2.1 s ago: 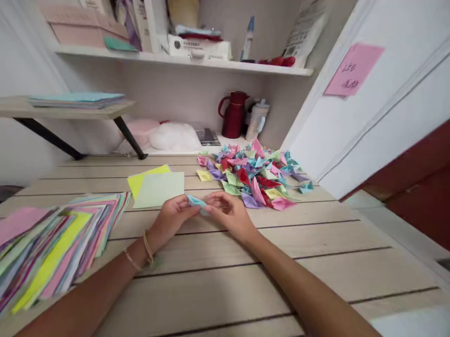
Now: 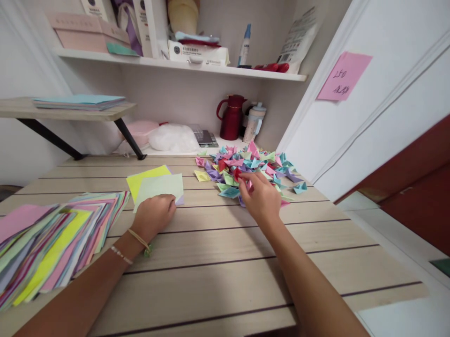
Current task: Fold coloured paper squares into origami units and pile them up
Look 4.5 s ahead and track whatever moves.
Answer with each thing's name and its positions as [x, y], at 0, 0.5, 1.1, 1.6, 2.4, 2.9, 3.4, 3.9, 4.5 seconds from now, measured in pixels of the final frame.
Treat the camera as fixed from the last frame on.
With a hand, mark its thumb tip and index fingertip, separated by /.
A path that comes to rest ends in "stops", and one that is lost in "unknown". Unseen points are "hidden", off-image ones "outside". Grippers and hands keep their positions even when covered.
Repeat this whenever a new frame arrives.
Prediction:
pale green origami paper: [160, 188] [200, 194] [202, 192] [197, 186] [193, 189] [192, 188] [197, 185] [200, 192] [201, 196]
left hand: [174, 203]/[172, 206] [196, 225]/[207, 221] [193, 204]/[183, 180] [188, 197]/[186, 194] [194, 206]/[193, 197] [192, 202]/[186, 195] [191, 199]/[194, 202] [196, 209]/[195, 194] [194, 201]/[196, 203]
right hand: [244, 181]/[241, 176] [211, 217]/[202, 195] [215, 198]/[212, 199] [216, 194]/[217, 201] [206, 210]/[203, 196] [208, 206]/[211, 190] [208, 205]/[208, 203] [210, 204]/[210, 206] [210, 203]/[212, 200]

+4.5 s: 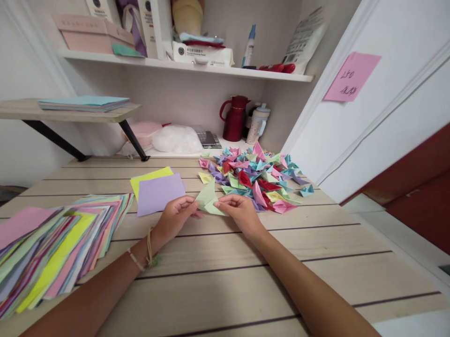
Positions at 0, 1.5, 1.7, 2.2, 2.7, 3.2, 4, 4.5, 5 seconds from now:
pale green origami paper: [208, 199] [210, 210] [210, 209] [208, 217] [209, 211] [208, 205] [201, 203] stops
right hand: [216, 207]/[218, 203] [216, 209]/[208, 208] [216, 206]/[210, 206] [223, 210]/[210, 206] [217, 206]/[218, 209] [215, 209]/[214, 197] [211, 212]/[207, 211] [210, 214]/[206, 205] [211, 211]/[206, 205]

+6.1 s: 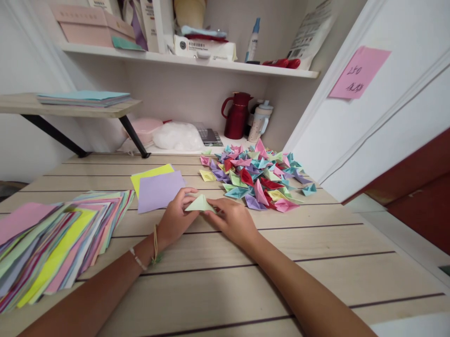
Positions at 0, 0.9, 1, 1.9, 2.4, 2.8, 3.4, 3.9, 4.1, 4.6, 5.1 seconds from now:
pale green origami paper: [200, 204] [206, 206] [207, 206] [203, 201] [208, 204] [208, 204] [204, 205] [207, 212] [208, 209] [204, 212] [204, 214]
left hand: [201, 209]/[198, 194] [201, 203]/[201, 205] [201, 203]/[201, 202] [202, 203]/[201, 208] [200, 206]/[204, 204] [202, 207]/[206, 203] [206, 211]/[204, 199] [204, 208]/[206, 207] stops
right hand: [208, 214]/[205, 202] [213, 206]/[211, 205] [215, 201]/[211, 202] [212, 206]/[207, 210] [214, 205]/[209, 206] [213, 207]/[206, 205] [216, 210]/[202, 201] [213, 208]/[208, 205] [214, 207]/[208, 202] [215, 211]/[212, 213] [209, 214]/[205, 209]

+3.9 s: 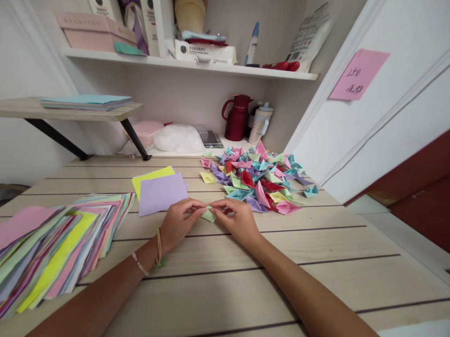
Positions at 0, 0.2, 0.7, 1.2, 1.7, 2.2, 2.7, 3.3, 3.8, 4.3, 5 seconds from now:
pale green origami paper: [208, 214] [209, 212] [206, 215] [206, 217] [214, 205] [202, 204] [218, 188] [235, 191] hidden hidden [237, 187]
lavender origami paper: [162, 193] [162, 193] [162, 193] [162, 193] [162, 193] [162, 193] [162, 193] [170, 191] [210, 192] [210, 186] [205, 190]
left hand: [205, 211]/[207, 209] [206, 212]/[207, 212] [203, 209]/[205, 212] [203, 208]/[205, 212] [202, 204]/[203, 196] [207, 210]/[202, 213] [198, 210]/[195, 189] [189, 200]/[189, 199] [200, 207]/[183, 183] [207, 217]/[208, 199] [202, 208]/[200, 201]
right hand: [214, 211]/[210, 207] [215, 210]/[209, 205] [216, 214]/[213, 216] [210, 216]/[207, 212] [215, 208]/[215, 209] [207, 216]/[208, 197] [226, 199]/[224, 195] [241, 191]/[241, 179] [227, 196]/[228, 203] [224, 200]/[218, 190] [221, 203]/[222, 204]

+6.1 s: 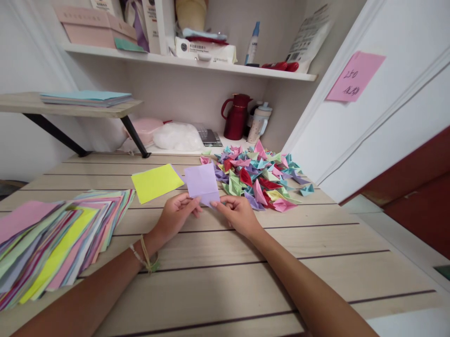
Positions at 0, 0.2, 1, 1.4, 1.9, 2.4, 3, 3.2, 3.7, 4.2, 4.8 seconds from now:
lavender origami paper: [202, 183] [205, 188] [206, 190] [209, 197] [211, 201] [212, 201] [215, 207] [207, 218] [211, 203] stops
left hand: [201, 200]/[200, 206] [199, 199]/[201, 200] [201, 202]/[199, 195] [201, 199]/[202, 200] [200, 200]/[201, 206] [201, 201]/[201, 207] [203, 203]/[203, 212] [203, 203]/[206, 207] [204, 204]/[202, 200] [201, 202]/[202, 204] [204, 208]/[199, 197]
right hand: [214, 205]/[212, 209] [213, 207]/[209, 208] [220, 198]/[220, 192] [218, 199]/[215, 203] [218, 201]/[218, 207] [220, 200]/[219, 204] [215, 209]/[209, 202] [217, 209]/[207, 206] [220, 204]/[217, 197] [218, 199]/[218, 205] [218, 200]/[216, 197]

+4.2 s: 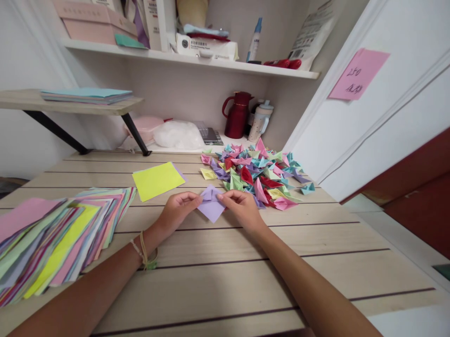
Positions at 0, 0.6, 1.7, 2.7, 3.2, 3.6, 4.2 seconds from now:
lavender origami paper: [211, 205] [211, 202] [205, 198] stops
right hand: [220, 197]/[220, 203] [219, 198]/[217, 195] [215, 205]/[210, 196] [215, 204]/[212, 196] [214, 206]/[211, 198] stops

